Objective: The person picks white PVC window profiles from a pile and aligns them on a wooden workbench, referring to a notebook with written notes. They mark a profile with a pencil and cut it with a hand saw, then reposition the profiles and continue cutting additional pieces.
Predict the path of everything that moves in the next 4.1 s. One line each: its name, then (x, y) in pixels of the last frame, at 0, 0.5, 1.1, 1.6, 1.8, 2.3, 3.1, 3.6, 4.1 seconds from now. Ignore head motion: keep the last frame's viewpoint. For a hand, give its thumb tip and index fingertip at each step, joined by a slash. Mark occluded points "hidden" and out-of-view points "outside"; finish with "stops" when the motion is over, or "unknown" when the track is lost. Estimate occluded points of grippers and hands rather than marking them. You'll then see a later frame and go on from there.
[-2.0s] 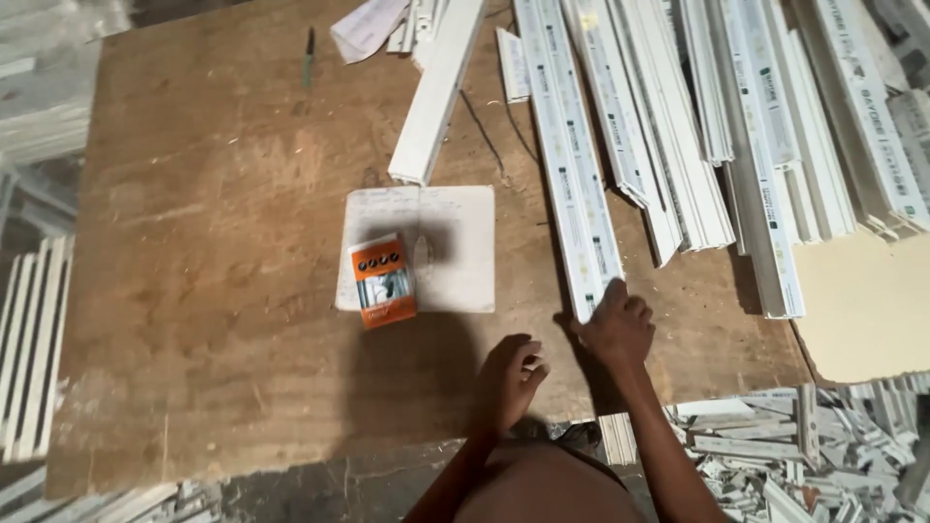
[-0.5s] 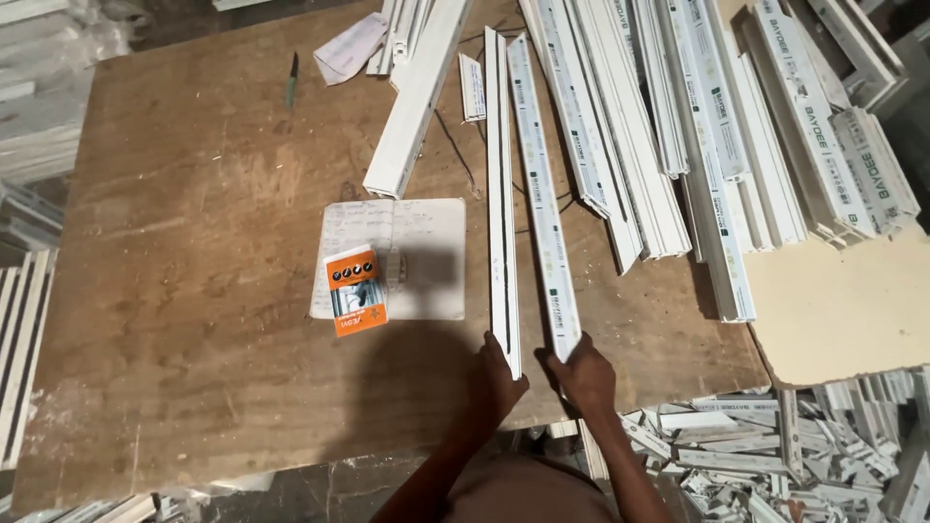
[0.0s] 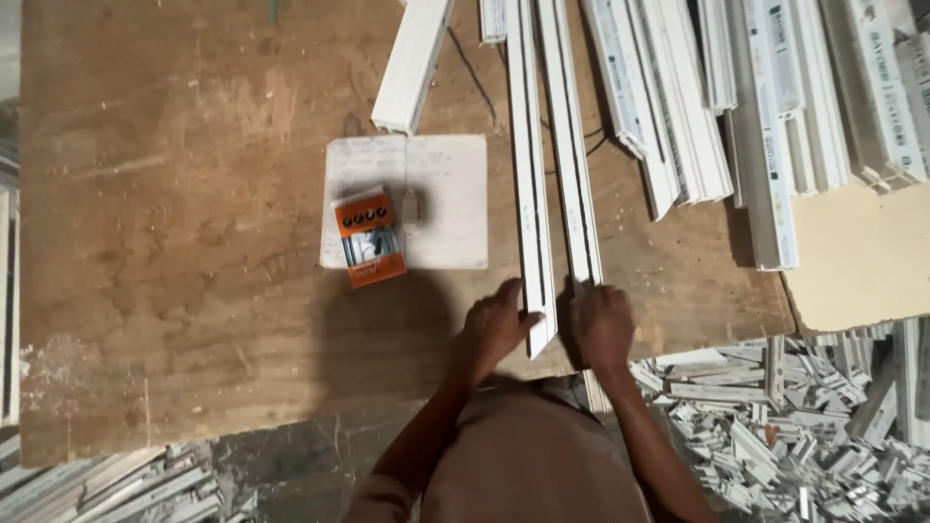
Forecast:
white mitred PVC profile with black seal: (529, 160) (528, 175) (526, 172) (526, 216) (530, 226) (529, 221) (528, 191) (528, 211) (529, 197)
white mitred PVC profile with black seal: (571, 157) (572, 177) (569, 175) (572, 224) (573, 233) (573, 228) (570, 197) (571, 216) (571, 202)
left hand: (547, 316)/(521, 280) (548, 287)/(517, 283) (549, 334)/(517, 297) (546, 322)/(521, 296) (549, 307)/(520, 292) (546, 339)/(519, 299) (548, 292)/(513, 297) (547, 331)/(517, 292) (547, 281)/(522, 288)
right hand: (572, 296)/(581, 274) (585, 274)/(600, 272) (588, 315)/(602, 302) (581, 305)/(600, 293) stops

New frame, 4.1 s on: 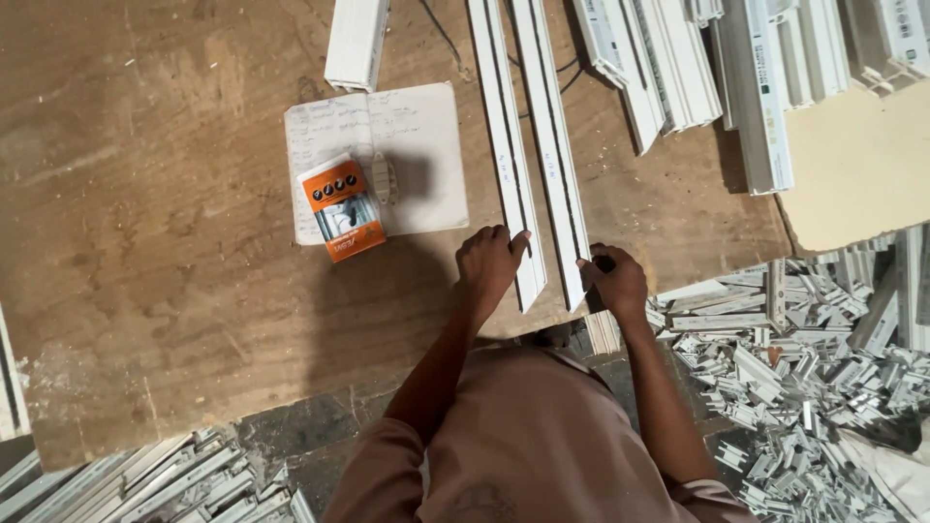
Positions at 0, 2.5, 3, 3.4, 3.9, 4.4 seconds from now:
white mitred PVC profile with black seal: (507, 142) (515, 127) (515, 127) (509, 163) (513, 151) (519, 155)
green-handled knife: hidden (237, 17) (577, 282) (585, 307) (597, 286) (550, 260)
left hand: (531, 228)/(507, 239) (313, 99)/(319, 94) (523, 288)/(510, 290) (547, 265)/(513, 268) (532, 251)/(559, 255) (507, 224)/(568, 225)

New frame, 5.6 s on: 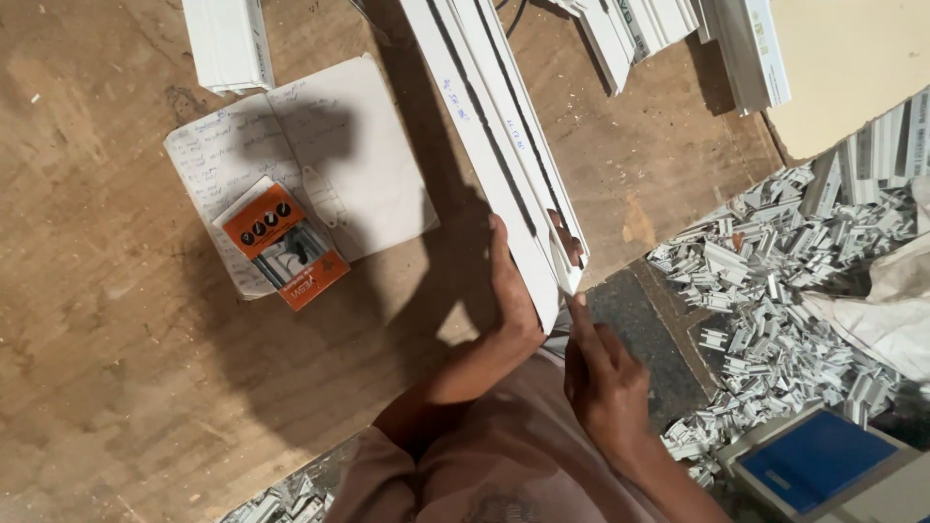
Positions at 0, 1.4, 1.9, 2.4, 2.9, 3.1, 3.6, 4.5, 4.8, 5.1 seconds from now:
white mitred PVC profile with black seal: (482, 153) (470, 127) (453, 118) (454, 140) (453, 135) (447, 138) (450, 155) (441, 162) (443, 163) (446, 153)
green-handled knife: (570, 295) (568, 275) (553, 283) (576, 302) (580, 206) (525, 179) (543, 250) (514, 229) (550, 208) (565, 291)
left hand: (489, 219)/(552, 217) (482, 212)/(538, 202) (468, 208)/(526, 199) (453, 208)/(514, 202) (469, 215)/(511, 215) (461, 224)/(498, 215) (450, 224)/(496, 223) (441, 224)/(480, 217) (446, 224)/(498, 217) (461, 207)/(504, 214)
right hand: (581, 340)/(578, 301) (579, 336)/(575, 284) (579, 345)/(572, 293) (592, 350)/(614, 303) (548, 238)/(554, 229) (498, 201)/(513, 197) (509, 272)/(530, 251) (495, 257)/(524, 217) (557, 245)/(557, 223) (580, 318)/(566, 301)

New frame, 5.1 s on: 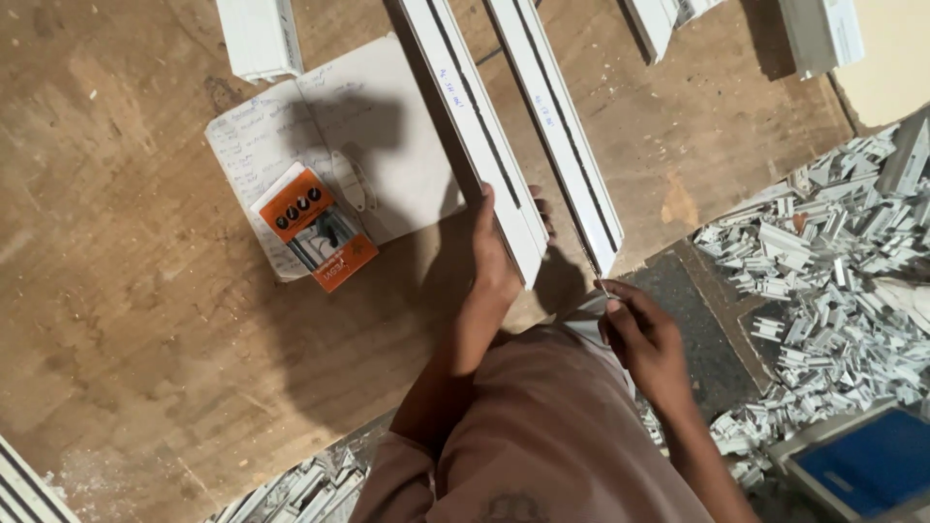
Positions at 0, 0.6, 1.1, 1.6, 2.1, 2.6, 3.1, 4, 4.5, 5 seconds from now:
white mitred PVC profile with black seal: (477, 134) (474, 113) (478, 115) (473, 135) (482, 149) stops
green-handled knife: (599, 276) (595, 282) (587, 284) (581, 288) (544, 288) (545, 282) (543, 284) (569, 306) (560, 282) (558, 275)
left hand: (490, 189)/(535, 196) (533, 204)/(546, 201) (526, 219)/(548, 210) (488, 203)/(546, 196) (465, 198)/(538, 208) (467, 199)/(544, 216) (469, 201)/(544, 218) (474, 201)/(532, 209) (469, 200)/(530, 209) (475, 200)/(537, 207)
right hand: (613, 304)/(600, 286) (611, 304)/(596, 309) (601, 312)/(595, 287) (598, 311)/(584, 298) (563, 319)/(555, 310) (561, 304)/(553, 299) (559, 311)/(553, 304) (599, 308)/(591, 290) (566, 315)/(577, 297) (562, 303)/(568, 285)

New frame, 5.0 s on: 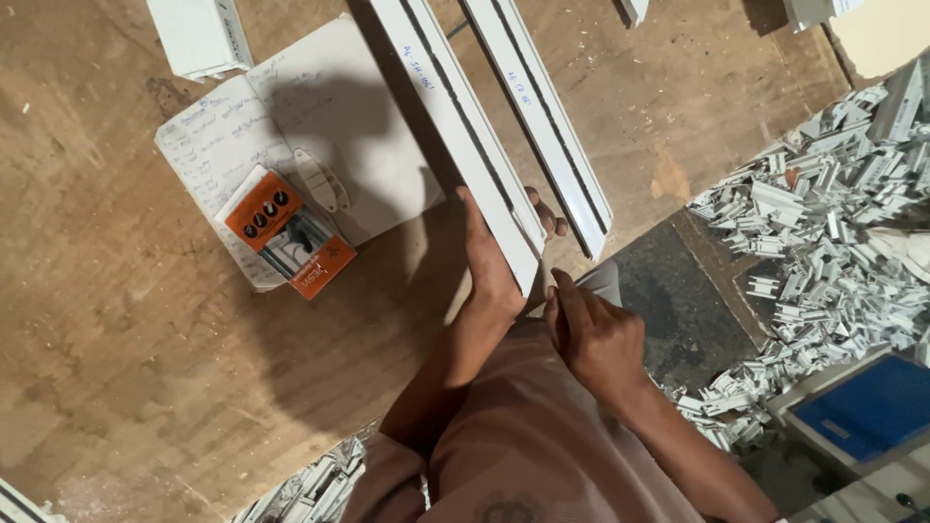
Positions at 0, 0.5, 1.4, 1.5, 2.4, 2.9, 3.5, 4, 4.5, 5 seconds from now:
green-handled knife: (546, 264) (544, 267) (546, 266) (542, 262) (543, 268) (594, 267) (539, 283) (535, 284) (554, 282) (537, 278)
right hand: (552, 294)/(558, 274) (554, 295)/(558, 271) (559, 296)/(564, 264) (559, 292)/(561, 262) (557, 303)/(558, 282) (601, 297)/(590, 297) (555, 318)/(558, 305) (551, 307)/(544, 326) (565, 313)/(554, 320) (559, 314)/(562, 282)

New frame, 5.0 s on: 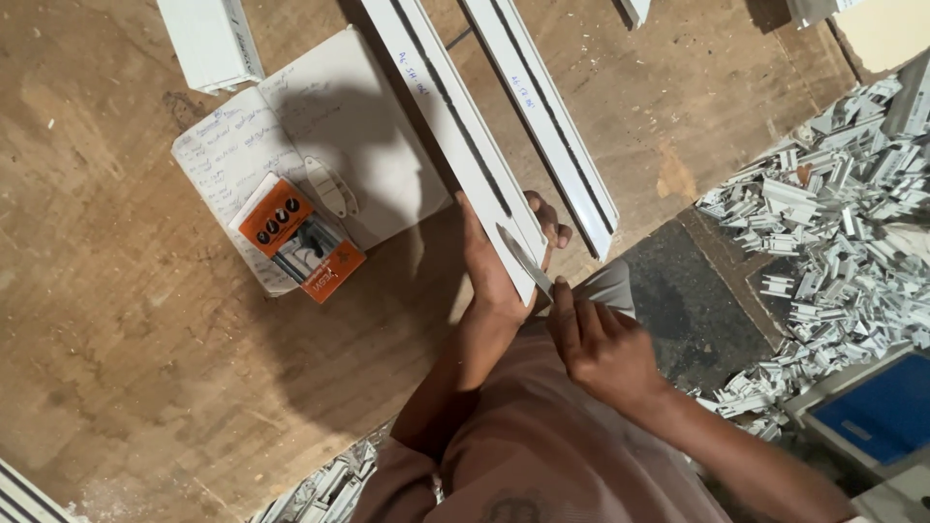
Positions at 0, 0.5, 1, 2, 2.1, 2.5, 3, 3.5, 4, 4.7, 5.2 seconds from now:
white mitred PVC profile with black seal: (456, 142) (466, 138) (447, 122) (441, 90) (437, 83) (444, 82) (433, 105) (428, 111) (436, 116) stops
green-handled knife: (542, 280) (548, 265) (544, 264) (557, 259) (561, 269) (555, 245) (661, 284) (557, 301) (552, 295) (542, 278) (542, 276)
left hand: (454, 195)/(516, 200) (462, 197)/(528, 198) (462, 193)/(523, 194) (466, 175)/(534, 176) (464, 170)/(532, 172) (463, 163)/(534, 164) (434, 164)/(498, 166) (433, 173)/(494, 174) (435, 174)/(506, 181) (436, 176)/(504, 180) (444, 179)/(508, 181)
right hand: (565, 315)/(567, 283) (580, 309)/(573, 280) (566, 307)/(571, 273) (585, 307)/(583, 269) (580, 304)/(580, 267) (576, 296)/(577, 254) (664, 316)/(665, 319) (561, 324)/(565, 305) (557, 315)/(560, 292) (555, 320)/(561, 288) (554, 307)/(558, 277)

